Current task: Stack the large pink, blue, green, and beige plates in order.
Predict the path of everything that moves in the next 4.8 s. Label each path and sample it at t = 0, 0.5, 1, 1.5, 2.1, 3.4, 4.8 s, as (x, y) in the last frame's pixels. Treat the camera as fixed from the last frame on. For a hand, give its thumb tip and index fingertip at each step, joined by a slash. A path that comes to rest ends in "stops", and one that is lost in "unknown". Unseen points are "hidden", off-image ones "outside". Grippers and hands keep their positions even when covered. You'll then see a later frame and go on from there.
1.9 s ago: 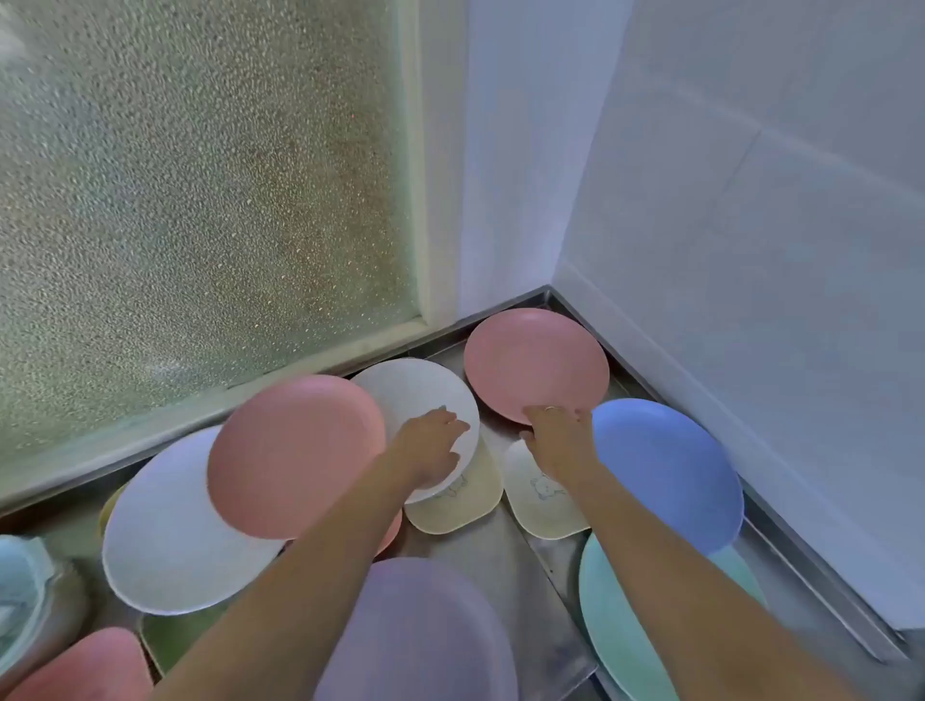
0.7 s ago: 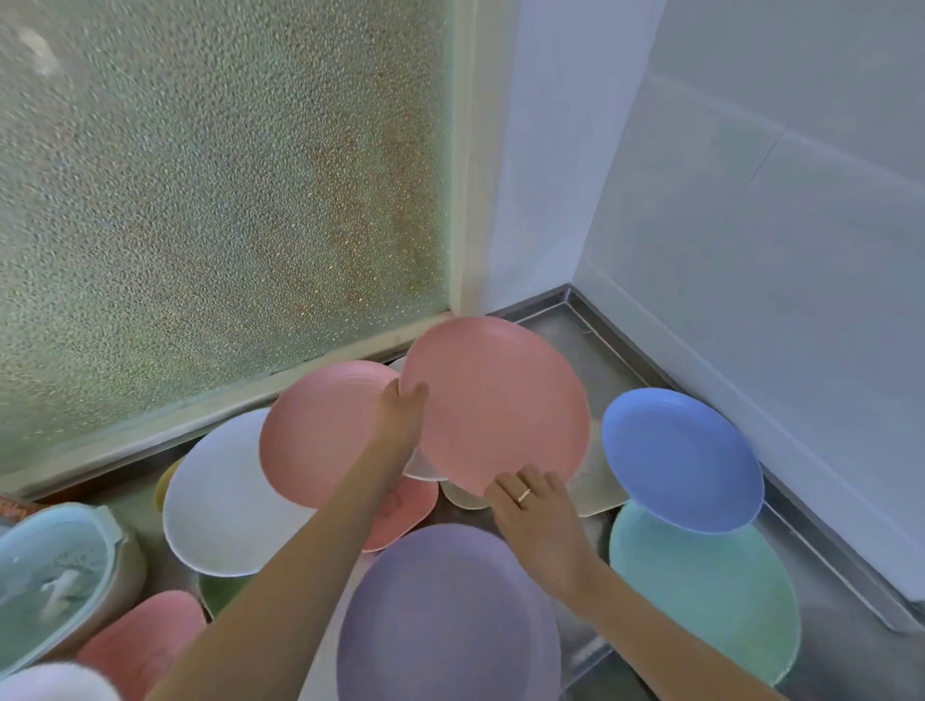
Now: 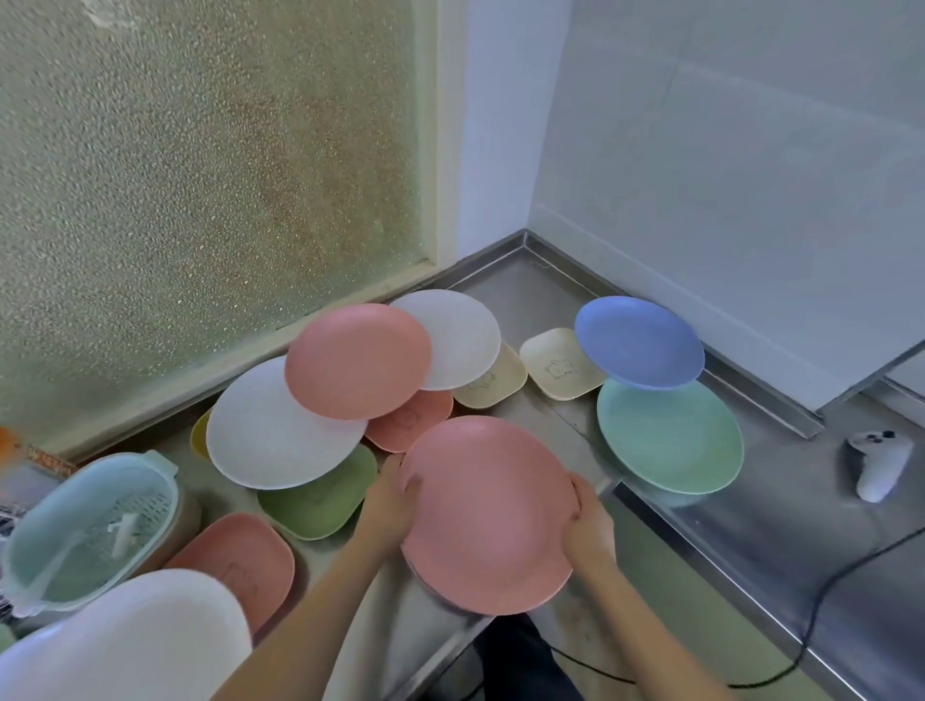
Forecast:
large pink round plate: (488, 513) (487, 517) (507, 599) stops
large blue round plate: (639, 343) (639, 343) (639, 343) (639, 343) (634, 345) (496, 500) (469, 536)
left hand: (414, 476)/(412, 461) (407, 486)/(425, 463) (428, 464)/(437, 441) (597, 405)/(612, 373) (594, 365)/(590, 347) (417, 500)/(413, 460) (604, 416)/(594, 381)
right hand: (575, 511)/(563, 472) (573, 505)/(565, 462) (602, 470)/(602, 446) (658, 400)/(660, 375) (655, 370)/(653, 385) (572, 501)/(574, 468) (740, 474)/(745, 453)

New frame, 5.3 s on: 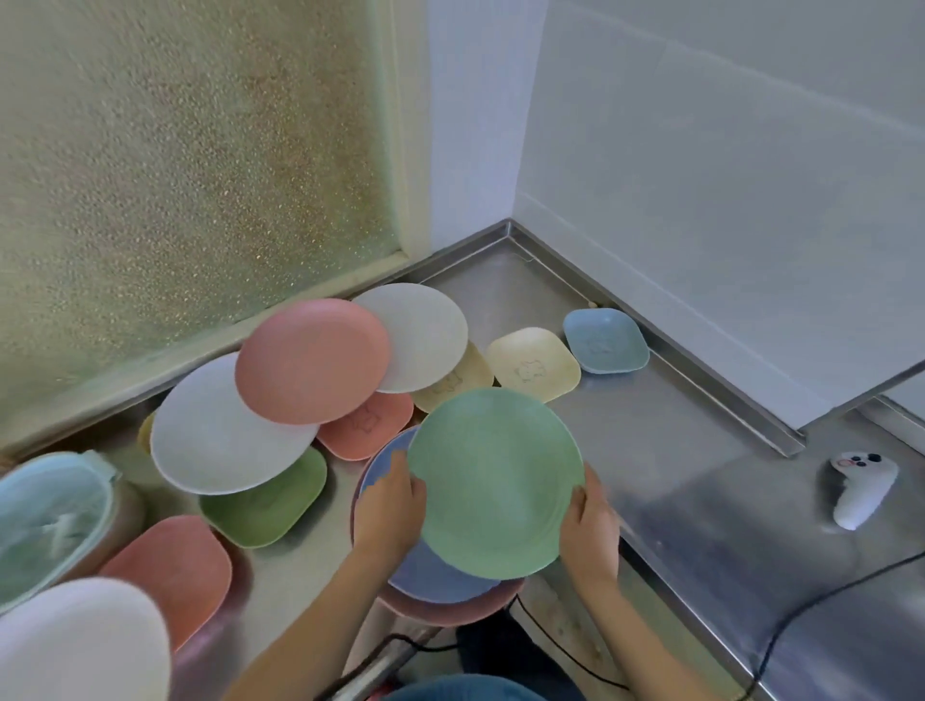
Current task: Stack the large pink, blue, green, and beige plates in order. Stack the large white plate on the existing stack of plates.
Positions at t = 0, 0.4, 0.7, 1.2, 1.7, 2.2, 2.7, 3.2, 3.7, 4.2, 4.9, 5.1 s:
large green round plate: (494, 481) (444, 511) (445, 509) (451, 528) (451, 528) (451, 528) (451, 528) hidden hidden hidden hidden hidden
pink round plate: (314, 360) (314, 360) (314, 360) (314, 360) (320, 360) (343, 372) (422, 469) (445, 510) stops
large beige round plate: (72, 648) (72, 648) (72, 648) (72, 648) (72, 648) (72, 648) (72, 648) (72, 648) (72, 648) outside outside (110, 663)
left hand: (407, 479)/(405, 466) (358, 522)/(352, 497) (369, 518)/(361, 468) (324, 442)/(320, 405) (324, 431)/(335, 420) (305, 429)/(266, 413) (339, 483)/(335, 459) (363, 522)/(359, 468) (279, 533)/(286, 515) outside outside outside
right hand: (576, 491)/(579, 458) (530, 498)/(535, 462) (533, 507)/(535, 468) (439, 433)/(421, 391) (372, 390)/(374, 393) (408, 402)/(418, 397) (501, 447)/(502, 406) (525, 465)/(513, 451) (446, 470)/(439, 432) (146, 646)/(142, 594) (178, 599)/(173, 581) (236, 539)/(229, 543)

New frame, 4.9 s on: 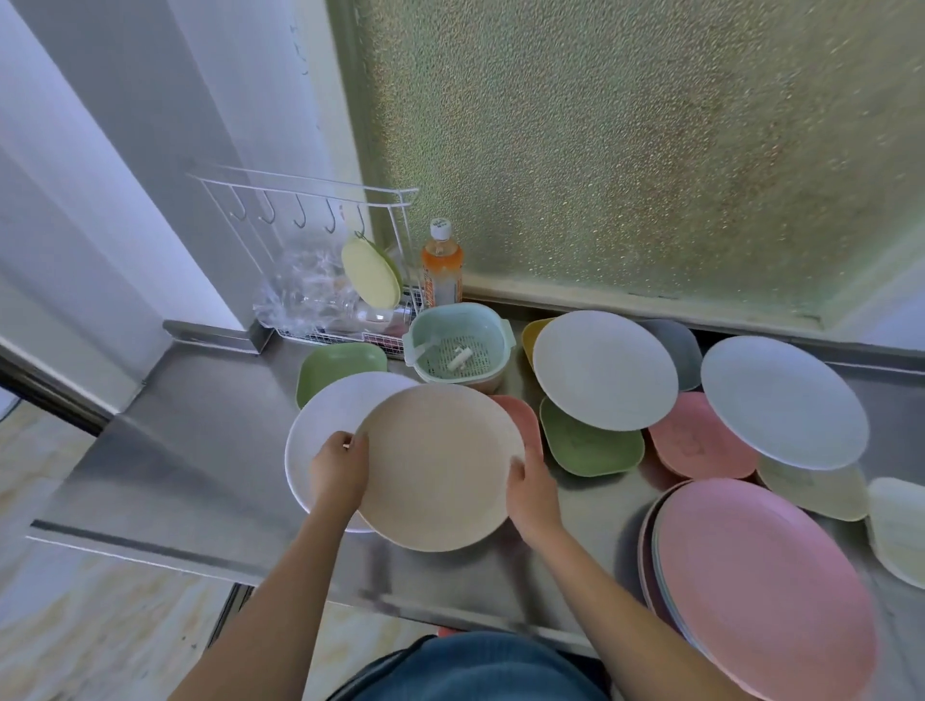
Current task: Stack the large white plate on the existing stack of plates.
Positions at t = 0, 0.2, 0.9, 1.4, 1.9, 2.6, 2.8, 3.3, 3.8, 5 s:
large beige round plate: (438, 467) (496, 466) (754, 576) (750, 585) (742, 588) (741, 588) (741, 586) (749, 591) (749, 591) hidden
large white round plate: (785, 402) (785, 402) (785, 402) (785, 402) (785, 402) (785, 402) (785, 402) (785, 402) (793, 403) (746, 586)
left hand: (358, 436)/(364, 456) (416, 412)/(398, 442) (672, 497)/(653, 513) (681, 497)/(659, 509) (671, 492)/(644, 504) (673, 490)/(651, 494) (673, 489)/(651, 493) (665, 490)/(649, 494) (671, 491)/(658, 501) (687, 511)/(684, 476)
right hand: (517, 459)/(512, 444) (578, 454)/(567, 451) (874, 580)/(864, 563) (843, 568)/(843, 531) (833, 570)/(820, 537) (833, 572)/(827, 542) (842, 570)/(833, 540) (816, 471)/(800, 451) (803, 471)/(811, 451) (877, 598)/(874, 573)

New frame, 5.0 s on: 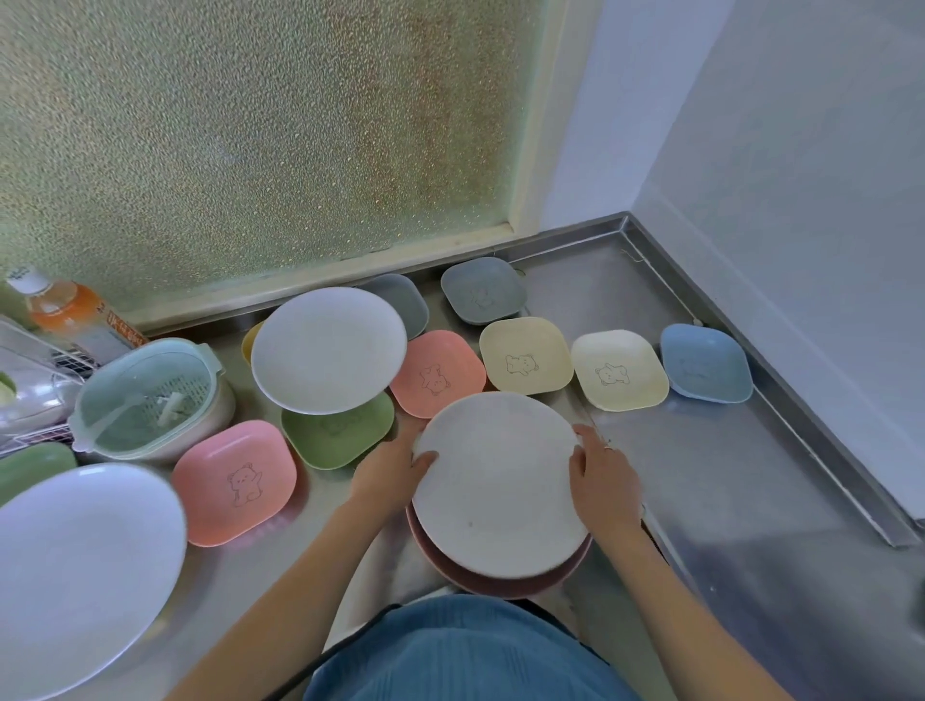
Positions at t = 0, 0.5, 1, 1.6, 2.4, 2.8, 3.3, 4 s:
large white round plate: (500, 484) (496, 486) (505, 507) (505, 507) (505, 507) hidden hidden hidden
large white round plate: (328, 350) (328, 350) (329, 347) (328, 331) (491, 431) (503, 479) (499, 485) (506, 484)
left hand: (432, 450)/(426, 418) (412, 423)/(408, 417) (341, 420)/(350, 392) (323, 393)/(333, 363) (411, 407)/(417, 419) (423, 465)/(429, 422) (419, 471)/(425, 430) (308, 473)/(302, 456)
right hand: (579, 442)/(577, 422) (561, 430)/(570, 405) (438, 391)/(426, 367) (412, 348)/(406, 355) (575, 402)/(560, 413) (585, 444)/(590, 444) (579, 446)/(582, 446) (431, 447)/(420, 429)

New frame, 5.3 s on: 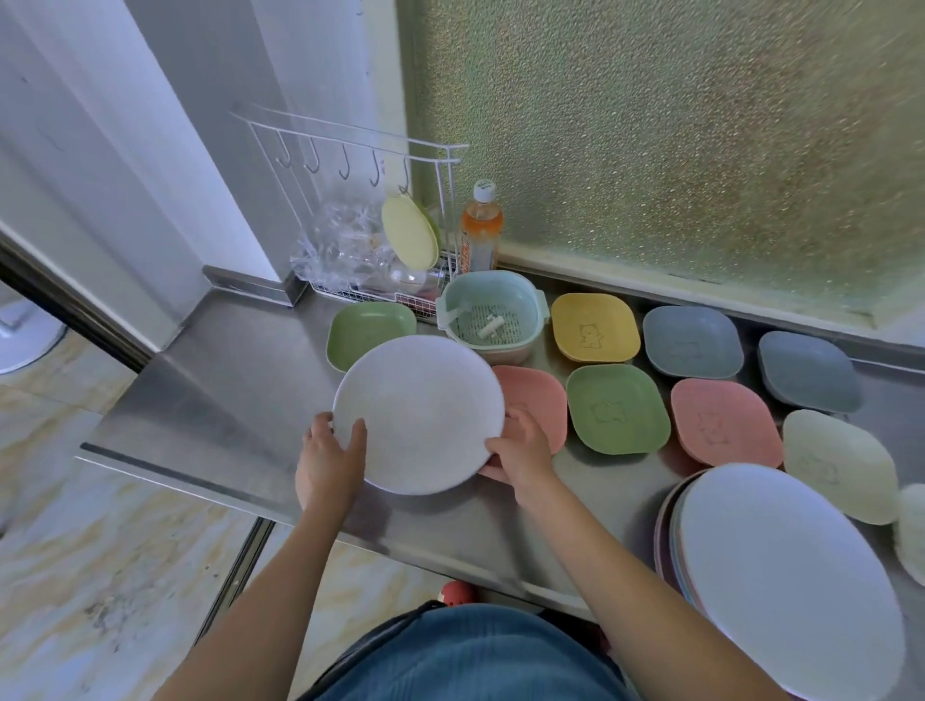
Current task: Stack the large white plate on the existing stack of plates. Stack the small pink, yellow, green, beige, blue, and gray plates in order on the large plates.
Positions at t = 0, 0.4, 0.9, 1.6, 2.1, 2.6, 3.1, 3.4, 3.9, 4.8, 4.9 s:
large white round plate: (419, 413) (549, 460) (781, 533) (802, 576) (784, 567) (789, 568) (783, 567) (790, 579) stops
small pink square plate: (532, 408) (532, 408) (532, 408) (532, 408) (532, 408) (532, 408) (532, 408) (532, 408) (532, 408) (624, 404) (675, 422)
small yellow square plate: hidden (398, 417) (398, 417) (398, 417) (398, 417) (398, 417) (398, 417) (398, 417) (407, 417) (449, 426) (482, 436)
left hand: (356, 418)/(332, 419) (481, 413)/(466, 405) (680, 472)/(670, 456) (711, 507)/(692, 497) (705, 491)/(704, 478) (714, 499)/(723, 461) (716, 494)/(714, 453) (579, 448)/(583, 455) (441, 460)/(430, 433) (410, 448)/(404, 442) (436, 444)/(433, 437)
right hand: (485, 445)/(494, 408) (629, 481)/(634, 442) (909, 554)/(899, 536) (915, 578)/(906, 577) (887, 573)/(869, 551) (903, 586)/(874, 557) (890, 580)/(873, 568) (792, 497)/(791, 465) (543, 474)/(523, 447) (637, 470)/(632, 465) (681, 490)/(675, 485)

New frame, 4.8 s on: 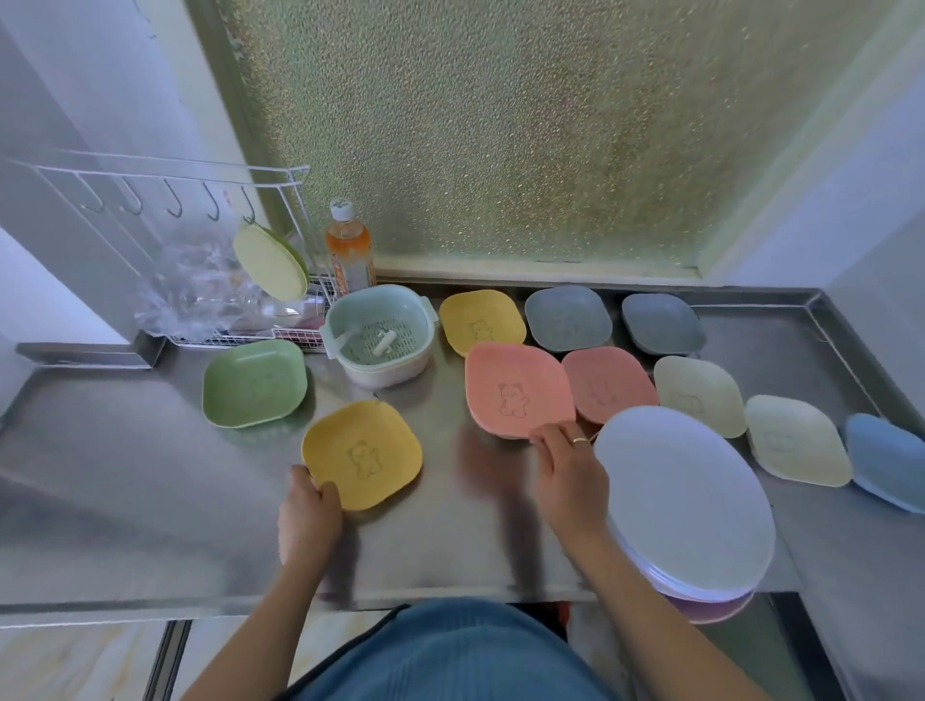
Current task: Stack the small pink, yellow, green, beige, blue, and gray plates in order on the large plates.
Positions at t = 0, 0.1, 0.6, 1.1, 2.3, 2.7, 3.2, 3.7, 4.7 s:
small pink square plate: (519, 389) (565, 394) (681, 471) (719, 479) hidden hidden hidden hidden hidden
small yellow square plate: (361, 454) (398, 454) (525, 433) (604, 439) (690, 479) stops
small green square plate: (254, 383) (254, 383) (254, 383) (254, 383) (254, 383) (254, 383) (286, 403) (376, 438) (472, 417)
left hand: (321, 488)/(314, 484) (349, 476)/(344, 470) (472, 437)/(474, 430) (549, 433)/(552, 427) (465, 448)/(469, 450) (334, 446)/(321, 420) (320, 451)/(319, 442) (359, 439)/(359, 428) (430, 441)/(439, 432)
right hand: (543, 447)/(537, 443) (583, 454)/(578, 451) (693, 534)/(673, 538) (666, 519)/(664, 477) (697, 542)/(696, 535) (527, 482)/(521, 454) (486, 495)/(477, 464) (462, 479)/(449, 438) (507, 451)/(507, 453)

